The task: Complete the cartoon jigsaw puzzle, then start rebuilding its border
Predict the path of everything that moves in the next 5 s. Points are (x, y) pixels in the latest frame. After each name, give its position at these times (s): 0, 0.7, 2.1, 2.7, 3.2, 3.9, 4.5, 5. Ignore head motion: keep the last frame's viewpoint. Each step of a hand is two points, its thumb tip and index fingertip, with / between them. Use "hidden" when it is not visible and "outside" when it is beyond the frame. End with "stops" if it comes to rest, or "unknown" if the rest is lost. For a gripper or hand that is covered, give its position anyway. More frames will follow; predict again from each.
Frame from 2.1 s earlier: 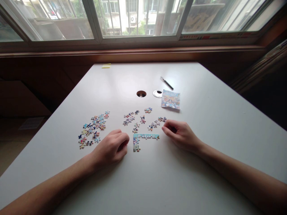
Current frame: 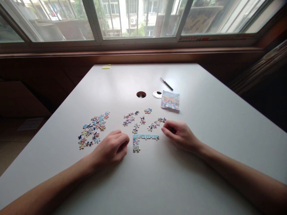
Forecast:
right hand: (163, 129)/(168, 135) (163, 129)/(167, 134) (163, 129)/(168, 134) (163, 129)/(167, 134) (168, 124)/(174, 131) (172, 121)/(177, 129) stops

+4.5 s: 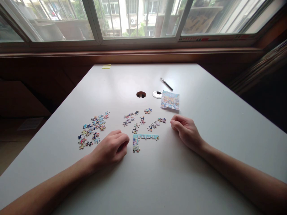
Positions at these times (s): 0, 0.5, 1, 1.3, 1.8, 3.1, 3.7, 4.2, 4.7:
black, white and green puzzle piece: (135, 131) (135, 131) (135, 131) (135, 131) (135, 131) (129, 131) (125, 142) (133, 156) (135, 158)
left hand: (124, 145)/(126, 148) (124, 144)/(125, 148) (124, 144)/(126, 147) (125, 144)/(125, 148) (124, 144)/(125, 148) (123, 140)/(130, 136) (125, 144)/(127, 141) (133, 155)/(133, 155) (133, 158)/(138, 156)
right hand: (171, 121)/(177, 128) (171, 121)/(176, 129) (171, 121)/(176, 128) (171, 121)/(176, 129) (171, 121)/(176, 129) (170, 121)/(176, 129) (170, 122)/(176, 129) (166, 127)/(170, 134) (159, 144)/(152, 139)

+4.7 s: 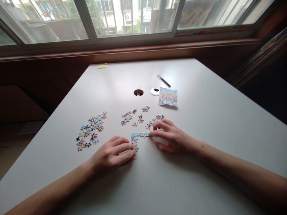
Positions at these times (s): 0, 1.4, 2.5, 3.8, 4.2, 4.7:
left hand: (132, 157)/(136, 155) (133, 157)/(136, 157) (132, 152)/(136, 141) stops

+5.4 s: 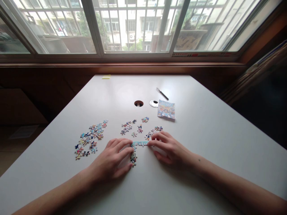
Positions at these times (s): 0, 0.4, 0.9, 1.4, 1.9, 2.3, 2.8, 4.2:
reddish multicolored puzzle piece: (124, 125) (124, 125) (124, 125) (124, 125) (124, 125) (124, 125) (124, 125) (118, 132)
left hand: (129, 163)/(134, 153) (130, 163)/(134, 152) (130, 163)/(134, 152) (130, 163)/(134, 152) (130, 163)/(134, 152) (130, 163)/(134, 152) (130, 163)/(134, 152) (114, 137)/(120, 135)

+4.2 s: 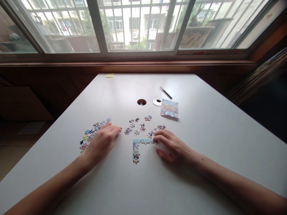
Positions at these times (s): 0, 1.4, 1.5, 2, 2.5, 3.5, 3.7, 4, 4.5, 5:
reddish multicolored puzzle piece: (121, 130) (137, 165) (138, 165) (139, 165) (139, 165) (138, 163) (138, 161) stops
left hand: (117, 134)/(123, 133) (134, 169)/(140, 170) (134, 169)/(140, 170) (135, 168)/(140, 170) (134, 168)/(141, 170) (133, 164)/(139, 166) (132, 163)/(139, 165) (131, 162)/(138, 163) (125, 146)/(130, 135) (124, 146)/(127, 138)
right hand: (159, 150)/(153, 143) (159, 150)/(152, 144) (159, 150)/(152, 143) (159, 150)/(152, 144) (159, 150)/(151, 145) (159, 149)/(151, 143) (159, 149)/(150, 141) (159, 149)/(150, 140) (162, 137)/(160, 131) (161, 137)/(159, 131)

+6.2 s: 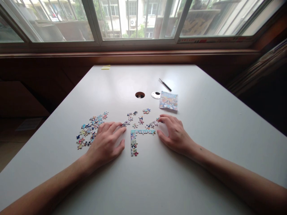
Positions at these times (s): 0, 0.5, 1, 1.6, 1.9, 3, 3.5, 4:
right hand: (160, 130)/(159, 123) (164, 128)/(161, 125) (165, 128)/(161, 119) (165, 129)/(162, 116) stops

